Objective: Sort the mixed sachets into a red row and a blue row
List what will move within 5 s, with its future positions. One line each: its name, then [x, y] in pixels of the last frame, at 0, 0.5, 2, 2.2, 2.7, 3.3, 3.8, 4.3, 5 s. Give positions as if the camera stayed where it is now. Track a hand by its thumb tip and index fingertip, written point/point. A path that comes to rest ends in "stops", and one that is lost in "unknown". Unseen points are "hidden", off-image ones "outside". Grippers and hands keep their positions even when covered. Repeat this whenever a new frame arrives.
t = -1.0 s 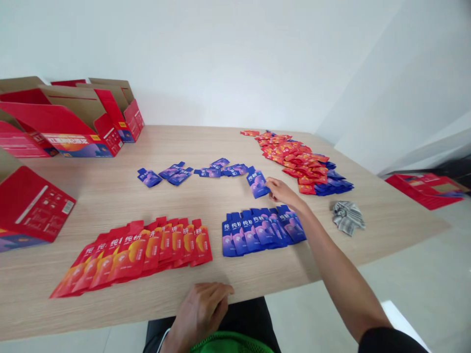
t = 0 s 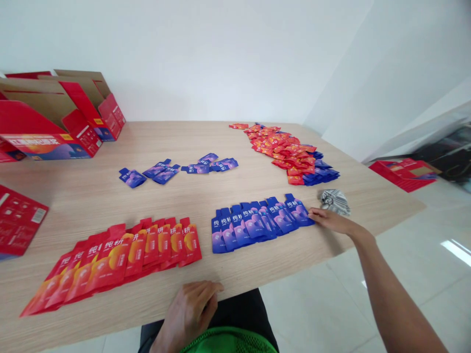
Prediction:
blue sachet: [196, 169] [196, 169] [196, 173] [201, 171] [285, 193] [276, 216] [269, 218] hidden hidden
blue sachet: [227, 164] [227, 164] [227, 164] [227, 164] [227, 164] [227, 164] [227, 164] [224, 166] [241, 166]
right hand: [304, 214]/[310, 221] [300, 217]/[304, 222] [201, 179]/[196, 171] [206, 179]/[202, 169] [285, 202]/[285, 191] [271, 220]/[275, 212] [253, 193]/[253, 186] [233, 171]/[220, 162] [245, 176]/[241, 165]

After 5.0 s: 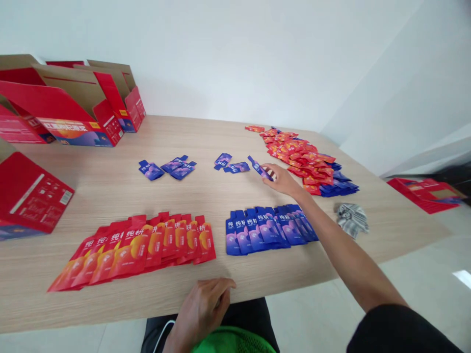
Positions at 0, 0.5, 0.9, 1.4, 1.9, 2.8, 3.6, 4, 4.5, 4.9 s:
blue sachet: [260, 170] [284, 221] [282, 226] [281, 227] hidden hidden hidden hidden hidden hidden
blue sachet: [237, 168] [237, 168] [237, 168] [237, 168] [235, 168] [280, 176] [301, 219] [317, 218] [315, 217] [315, 223]
right hand: [263, 180]/[259, 169] [280, 228]/[284, 219] [279, 229]/[283, 224] [274, 201]/[272, 192] [242, 171]/[233, 159] [282, 183]/[280, 174] [294, 223]/[299, 220] [315, 220]/[322, 219] [319, 220]/[321, 217] [321, 225]/[315, 220]

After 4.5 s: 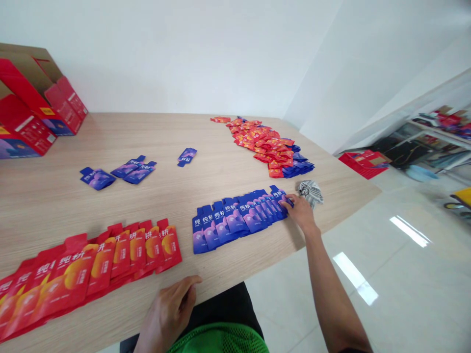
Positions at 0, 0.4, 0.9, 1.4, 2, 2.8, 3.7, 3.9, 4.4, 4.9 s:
blue sachet: [187, 156] [187, 156] [187, 156] [187, 156] [195, 162] [219, 169] [239, 213] [239, 211] [237, 210] [246, 209]
right hand: [283, 201]/[285, 198] [285, 206]/[280, 202] [286, 205]/[283, 203] [213, 157]/[200, 152] [204, 163]/[194, 160] [221, 175]/[221, 166] [235, 220]/[242, 210] [235, 219]/[244, 211] [235, 218]/[245, 210] [245, 211]/[250, 205]

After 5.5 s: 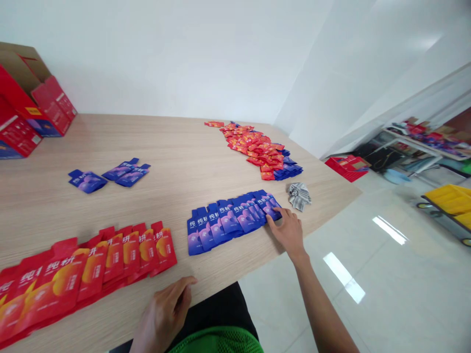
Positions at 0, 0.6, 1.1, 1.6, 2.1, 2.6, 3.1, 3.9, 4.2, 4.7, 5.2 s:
blue sachet: [133, 176] [133, 176] [133, 176] [134, 178] [171, 180] [187, 176] [255, 194] [259, 210] [251, 207] hidden hidden
blue sachet: [120, 171] [120, 171] [120, 171] [120, 171] [120, 171] [120, 171] [120, 171] [120, 171] [120, 171] [116, 173] [150, 172]
right hand: [269, 216]/[273, 211] [269, 213]/[273, 208] [205, 192]/[203, 194] [124, 195]/[122, 184] [173, 193]/[174, 190] [185, 183]/[191, 172] [257, 199]/[258, 193] [257, 214]/[260, 208] [245, 203]/[244, 199] [112, 186]/[106, 172] [145, 182]/[147, 179]

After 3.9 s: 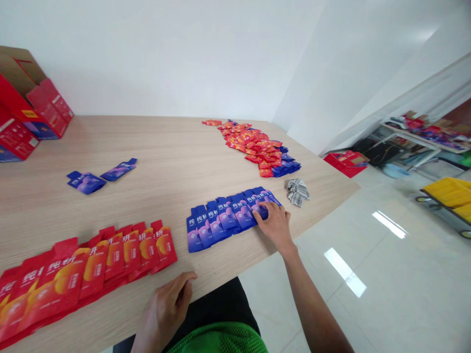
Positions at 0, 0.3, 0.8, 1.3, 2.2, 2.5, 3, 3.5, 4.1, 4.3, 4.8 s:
blue sachet: [119, 171] [119, 171] [115, 174] [149, 172] [223, 167] [249, 201] [248, 210] stops
left hand: [191, 283]/[195, 279] [189, 284]/[197, 280] [191, 291]/[202, 285] [190, 292]/[201, 286] [188, 282]/[198, 279] [189, 282]/[198, 279] [189, 281]/[197, 279] [189, 281]/[198, 277] [189, 282]/[199, 278] [188, 282]/[198, 278] [189, 289]/[200, 285]
right hand: [255, 211]/[258, 205] [243, 200]/[242, 196] [111, 187]/[104, 173] [143, 182]/[145, 179] [224, 175]/[224, 166] [249, 209]/[253, 200] [246, 215]/[248, 208] [246, 215]/[250, 206] [246, 213]/[251, 207] [243, 208]/[247, 201] [96, 199]/[96, 182]

